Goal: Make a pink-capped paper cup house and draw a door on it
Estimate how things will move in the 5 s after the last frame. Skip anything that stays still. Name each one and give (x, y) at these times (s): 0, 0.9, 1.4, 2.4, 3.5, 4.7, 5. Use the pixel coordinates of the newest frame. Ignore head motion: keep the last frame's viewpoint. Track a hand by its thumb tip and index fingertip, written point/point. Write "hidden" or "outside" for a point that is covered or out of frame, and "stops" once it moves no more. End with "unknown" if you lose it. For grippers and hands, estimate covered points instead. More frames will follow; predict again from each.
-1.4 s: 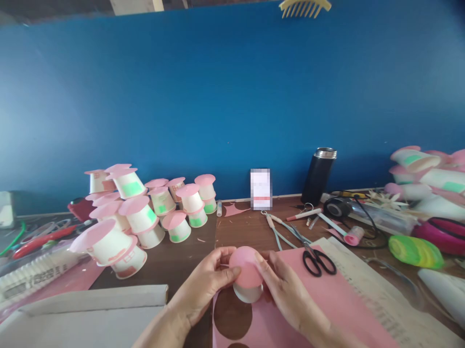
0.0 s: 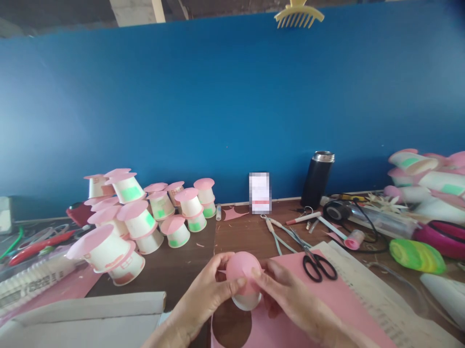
white paper cup with pink cap: (245, 279) (245, 280) (243, 280) (245, 279) (245, 280) (244, 283) (256, 284)
left hand: (246, 277)/(240, 257) (233, 260)/(229, 251) (237, 272)/(236, 259) (235, 253)/(237, 257) (237, 248)/(239, 256) (240, 248)/(236, 254) (223, 265)/(227, 254)
right hand: (253, 266)/(252, 277) (260, 253)/(264, 281) (254, 260)/(252, 277) (251, 246)/(260, 269) (245, 248)/(249, 266) (245, 249)/(247, 269) (263, 251)/(261, 259)

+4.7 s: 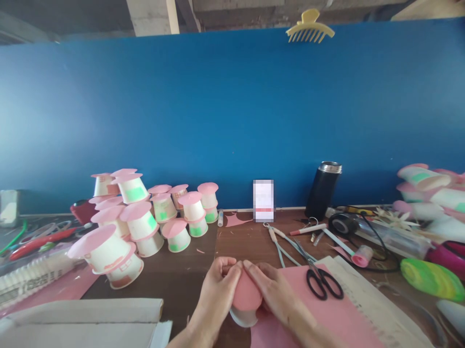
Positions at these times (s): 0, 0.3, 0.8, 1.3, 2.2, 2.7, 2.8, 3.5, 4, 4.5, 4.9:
white paper cup with pink cap: (246, 296) (258, 297) (258, 295) (225, 252) (221, 253) (228, 256) (226, 256) (225, 259) (215, 247) (168, 222) (170, 222)
left hand: (242, 258)/(237, 263) (224, 274)/(228, 263) (257, 317)/(250, 280) (216, 251)/(236, 256) (215, 251)/(225, 254) (229, 258)/(228, 266) (229, 258)/(226, 266) (227, 259)/(224, 267) (221, 251)/(210, 243) (178, 225)/(163, 227) (179, 223)/(165, 226)
right hand: (247, 259)/(249, 280) (266, 262)/(264, 270) (286, 303)/(264, 282) (267, 280)/(258, 278) (263, 291)/(253, 293) (262, 291)/(252, 295) stops

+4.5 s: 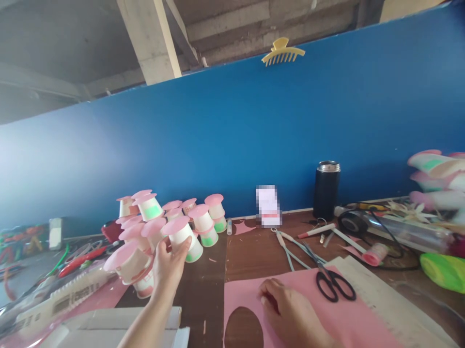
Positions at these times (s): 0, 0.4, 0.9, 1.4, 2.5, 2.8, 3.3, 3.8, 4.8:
white paper cup with pink cap: (180, 235) (182, 234) (186, 238) (245, 263) (285, 271) (270, 268) (251, 257) (264, 251) (242, 252)
left hand: (189, 237)/(177, 240) (190, 235)/(179, 239) (196, 239)/(178, 239) (259, 271)/(238, 259) (285, 293)/(290, 280) (278, 277)/(279, 271) (261, 266)/(250, 259) (247, 262)/(253, 274) (242, 265)/(241, 271)
right hand: (273, 297)/(264, 302) (273, 299)/(263, 301) (272, 295)/(263, 299) (258, 302)/(256, 272) (281, 282)/(272, 314) (268, 287)/(260, 304) (272, 270)/(266, 273) (284, 268)/(274, 268) (258, 287)/(262, 303)

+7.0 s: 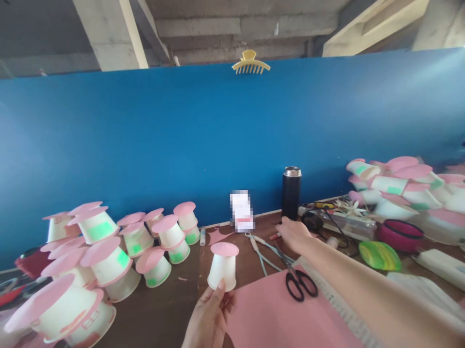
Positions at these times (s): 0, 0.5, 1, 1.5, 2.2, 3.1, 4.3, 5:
white paper cup with pink cap: (223, 266) (231, 266) (233, 275) stops
white marker pen: hidden (269, 218) (262, 271) (252, 315) (231, 331) (242, 333) (276, 266) (268, 267)
pink marker cap: (274, 237) (273, 203) (270, 241) (233, 290) (218, 317) (217, 299) (211, 289) hidden
left hand: (227, 282)/(224, 277) (234, 289)/(230, 286) (230, 290)/(222, 292) (212, 283)/(218, 280) (211, 280)/(214, 296) (209, 280)/(211, 300) (210, 289)/(218, 280) (212, 301)/(224, 281)
right hand: (277, 236)/(277, 228) (269, 214)/(265, 216) (263, 256)/(258, 258) (240, 300)/(239, 320) (221, 331)/outside (226, 305)/(233, 346) (273, 248)/(261, 236) (252, 272)/(260, 265)

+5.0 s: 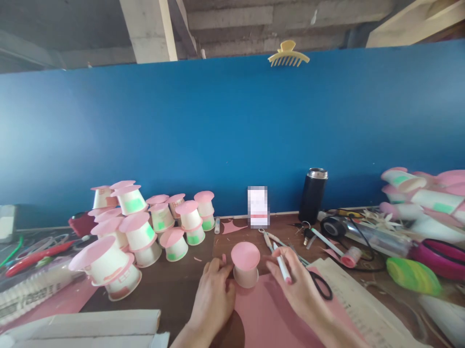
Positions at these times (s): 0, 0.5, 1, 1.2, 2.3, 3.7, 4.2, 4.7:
white paper cup with pink cap: (246, 264) (250, 263) (261, 260) (254, 271) hidden (237, 253) (254, 258) (253, 262)
white marker pen: (282, 264) (269, 258) (290, 260) (284, 267) (287, 283) hidden (281, 271) (281, 276)
left hand: (225, 283)/(236, 269) (229, 283)/(240, 267) (225, 253)/(249, 273) (230, 257)/(253, 280) unknown
right hand: (267, 264)/(275, 260) (253, 270)/(266, 257) (274, 261)/(272, 248) (264, 277)/(266, 258) (266, 272)/(271, 264) unknown

